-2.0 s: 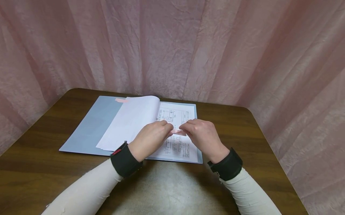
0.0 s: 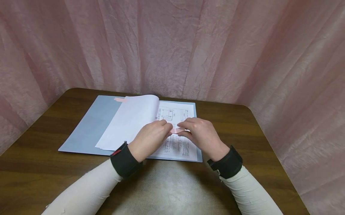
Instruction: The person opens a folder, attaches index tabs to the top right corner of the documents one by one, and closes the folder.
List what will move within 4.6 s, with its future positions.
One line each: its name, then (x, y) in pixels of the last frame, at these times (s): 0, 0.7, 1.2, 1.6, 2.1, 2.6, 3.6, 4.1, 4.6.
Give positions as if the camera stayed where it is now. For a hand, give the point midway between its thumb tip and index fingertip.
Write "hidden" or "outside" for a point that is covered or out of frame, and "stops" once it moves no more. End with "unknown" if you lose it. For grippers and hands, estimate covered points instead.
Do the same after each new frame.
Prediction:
pad of pink index tabs: (175, 131) (176, 132) (177, 134) (178, 138) (177, 138) (172, 141) (171, 166) (170, 168) (170, 168)
single pink index tab: hidden hidden (177, 131) (177, 131) (177, 129) (180, 125) (182, 128) (184, 130) (191, 125)
left hand: (170, 133) (171, 134) (172, 135) (172, 138) (171, 139) (169, 143) (163, 163) (164, 156) (162, 144)
right hand: (177, 132) (177, 132) (178, 132) (179, 130) (179, 128) (183, 124) (184, 128) (186, 130) (192, 127)

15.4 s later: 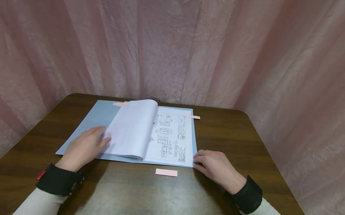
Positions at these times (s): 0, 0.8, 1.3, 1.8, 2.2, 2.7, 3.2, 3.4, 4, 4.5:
light blue folder with documents: (132, 131) (132, 131) (132, 131) (132, 131) (132, 130) (133, 128) (135, 126) (136, 126) (145, 124) (159, 127)
left hand: (107, 134) (81, 133) (74, 134) (71, 133) (68, 128) (63, 114) (67, 107) (68, 105) (105, 115) (133, 129)

